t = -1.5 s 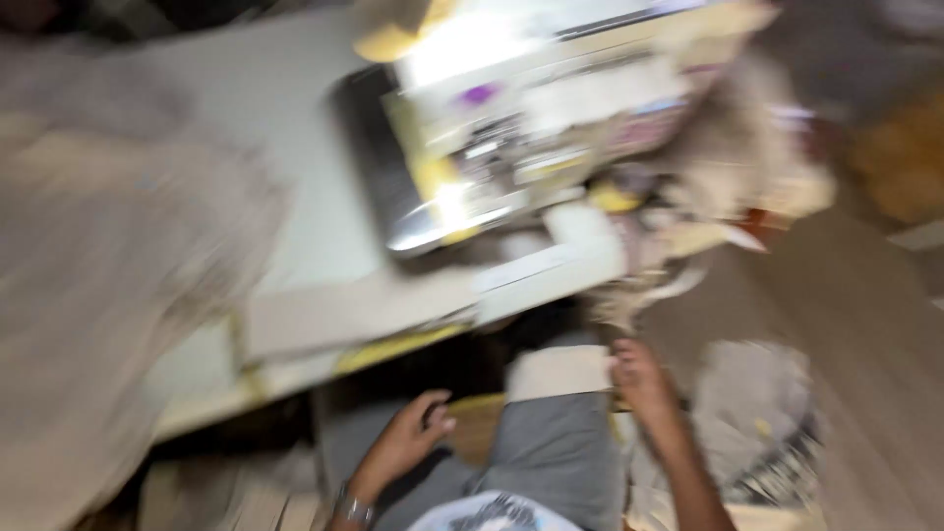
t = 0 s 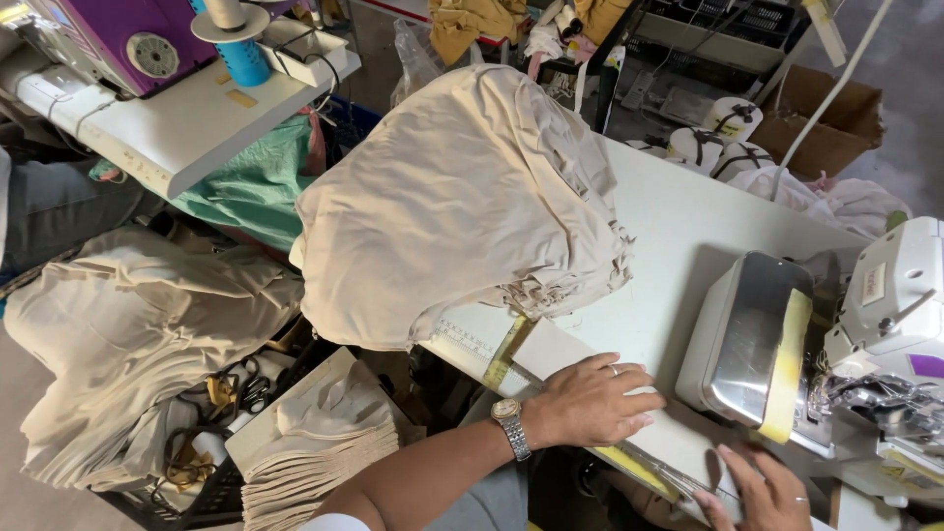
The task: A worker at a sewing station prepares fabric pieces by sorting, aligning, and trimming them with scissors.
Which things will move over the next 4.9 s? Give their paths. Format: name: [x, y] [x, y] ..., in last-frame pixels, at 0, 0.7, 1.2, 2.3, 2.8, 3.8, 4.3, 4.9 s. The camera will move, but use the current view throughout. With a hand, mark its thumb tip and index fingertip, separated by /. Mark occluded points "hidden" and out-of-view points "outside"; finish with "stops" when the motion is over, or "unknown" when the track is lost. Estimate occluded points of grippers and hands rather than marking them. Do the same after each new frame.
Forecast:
beige fabric strip: [649, 420] [649, 420] [649, 420] [649, 420] [618, 394] [711, 405] [828, 463] [815, 417]
left hand: [646, 427]/[661, 405] [645, 426]/[662, 402] [647, 423]/[661, 402] [578, 415]/[589, 389] [538, 341]/[534, 337] [652, 333]/[659, 334] [798, 442]/[802, 424] [791, 386]/[796, 372]
right hand: [697, 489]/[723, 450] [685, 479]/[690, 444] [665, 492]/[695, 451] [689, 504]/[711, 469] [677, 448]/[684, 440] [759, 485]/[764, 468] [845, 472]/[859, 462] [849, 436]/[898, 457]

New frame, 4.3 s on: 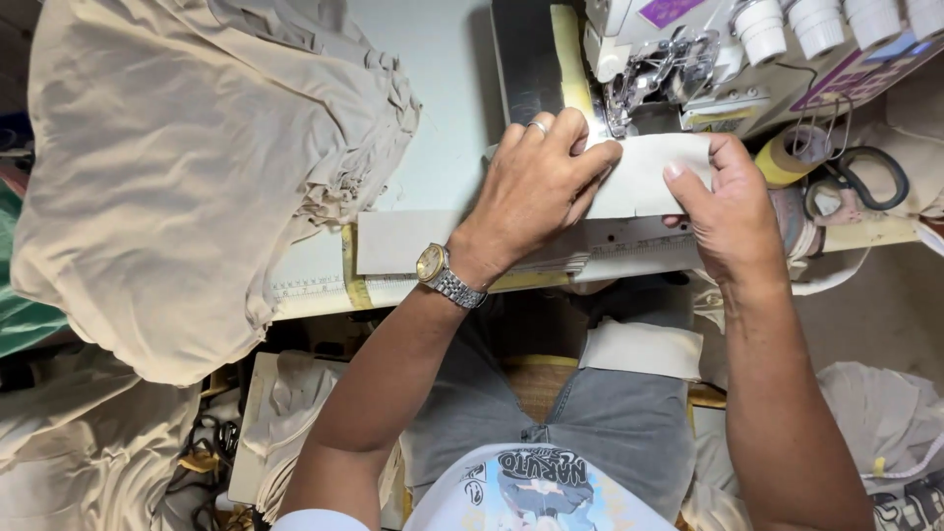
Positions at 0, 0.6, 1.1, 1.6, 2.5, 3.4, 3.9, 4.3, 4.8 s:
beige fabric strip: [634, 176] [614, 136] [542, 42] [638, 337] [619, 352] stops
beige fabric strip: [420, 236] [420, 236] [420, 236] [420, 236] [454, 235] [487, 254] [618, 195] [623, 174] [615, 165]
left hand: [610, 171]/[606, 152] [587, 118]/[587, 99] [528, 35]/[519, 26] [593, 353]/[601, 321] [360, 242]/[358, 237] [439, 269]/[445, 256] [571, 187]/[582, 159] [580, 172]/[589, 148] [589, 154]/[587, 133]
right hand: [667, 165]/[677, 145] [662, 126]/[703, 118] [680, 225]/[691, 210] [693, 308]/[697, 315] [537, 237]/[545, 226] [533, 242]/[532, 210] [656, 173]/[660, 159] [670, 163]/[690, 127] [673, 154]/[697, 131]

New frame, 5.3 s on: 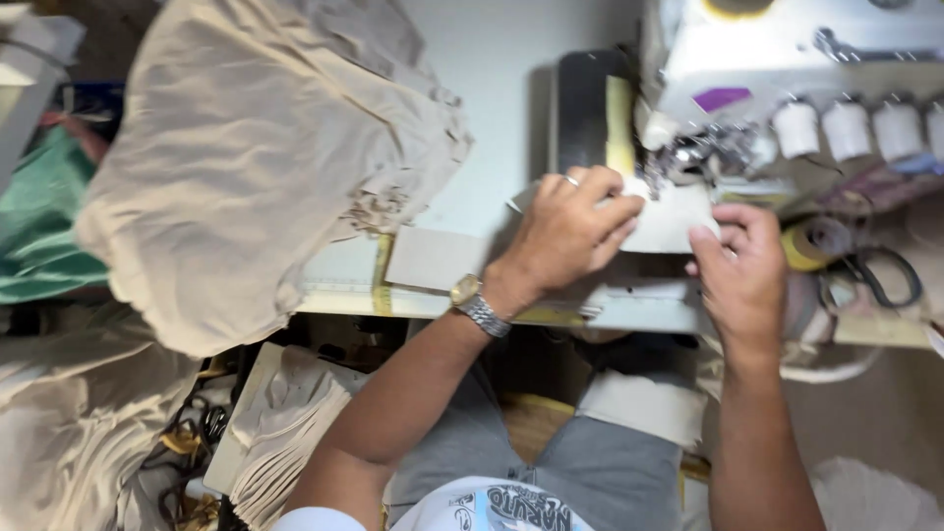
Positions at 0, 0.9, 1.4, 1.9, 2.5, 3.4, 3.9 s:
beige fabric strip: [659, 218] [608, 107] [570, 282] [631, 403] stops
beige fabric strip: [443, 261] [443, 261] [443, 261] [443, 261] [443, 261] [521, 273] [654, 231]
left hand: [634, 224]/[635, 207] [613, 130]/[618, 129] [631, 321]/[636, 317] [587, 390]/[587, 376] [390, 258]/[380, 248] [479, 301]/[484, 292] [611, 217]/[630, 193]
right hand: [698, 228]/[718, 215] [684, 246]/[706, 239] [678, 356]/[682, 313] unknown

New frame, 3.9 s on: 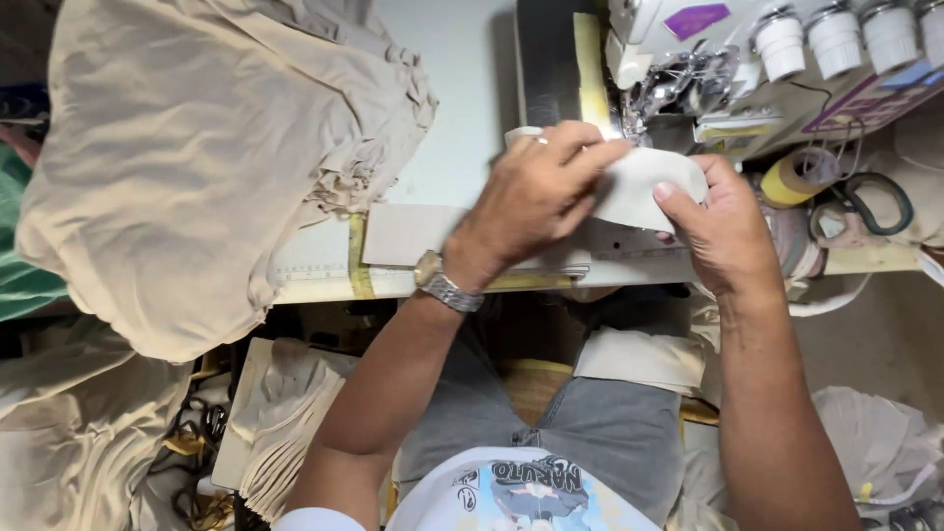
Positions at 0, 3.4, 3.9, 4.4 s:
bundle of folded beige fabric strips: hidden hidden [645, 380] outside
left hand: [588, 174]/[606, 146] [504, 334]/[503, 326] [486, 344]/[491, 338] [495, 340]/[499, 325]

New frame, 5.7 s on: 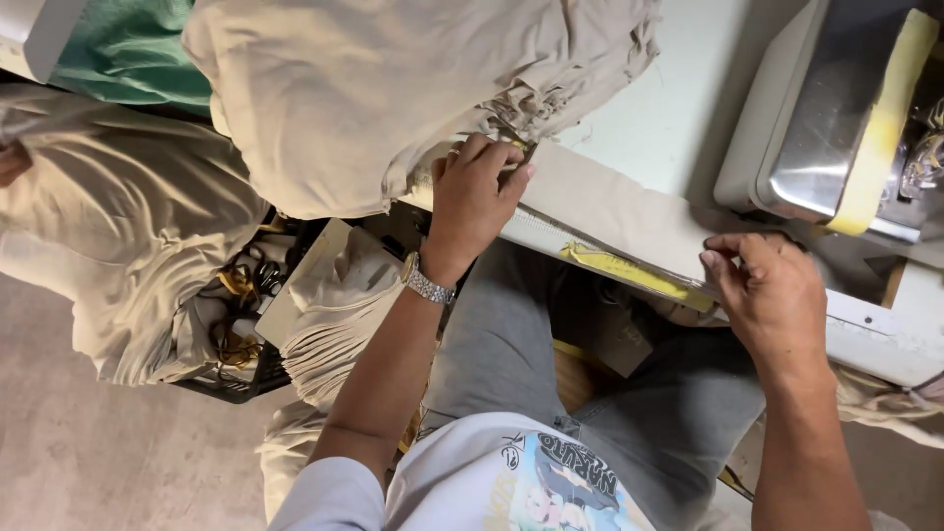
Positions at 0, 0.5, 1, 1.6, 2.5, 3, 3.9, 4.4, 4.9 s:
beige fabric strip: [617, 211] [622, 207] [773, 164] [894, 222] [886, 45] [709, 396] [698, 415] stops
beige fabric strip: hidden hidden [676, 239] [676, 239] [676, 239] [676, 239] [676, 239] [676, 239] [703, 203]
left hand: [527, 170]/[517, 164] [534, 173]/[535, 160] [699, 50]/[714, 41] [887, 204]/[905, 185] [868, 35]/[869, 33] [666, 410]/[667, 391] [639, 383]/[650, 370] [535, 182]/[527, 173] [545, 173]/[546, 170]
right hand: [710, 259]/[716, 246] [709, 253]/[721, 233] [860, 282]/[884, 279] outside [893, 332]/[914, 320] unknown

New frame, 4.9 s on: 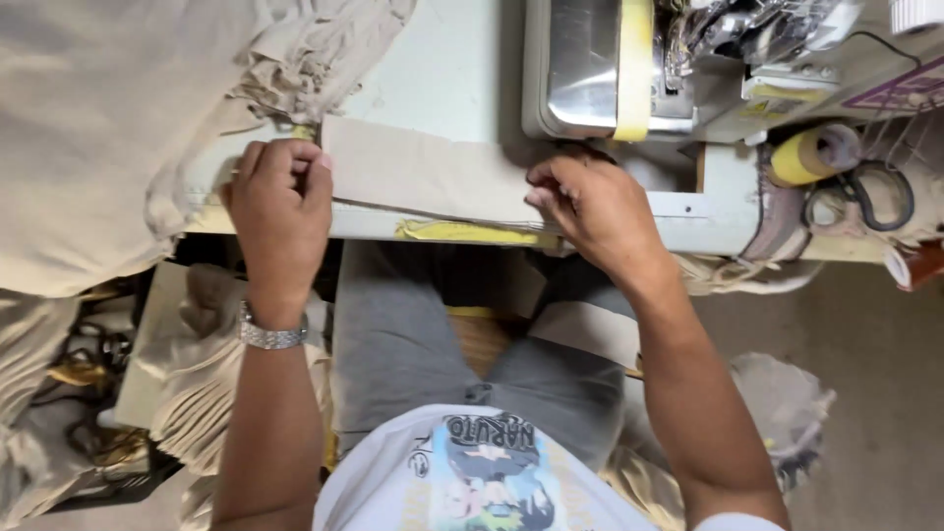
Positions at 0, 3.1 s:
beige fabric strip: [431, 174] [607, 221]
left hand: [333, 161]/[331, 158] [595, 166]/[618, 150]
right hand: [541, 197]/[541, 180] [676, 223]/[680, 207]

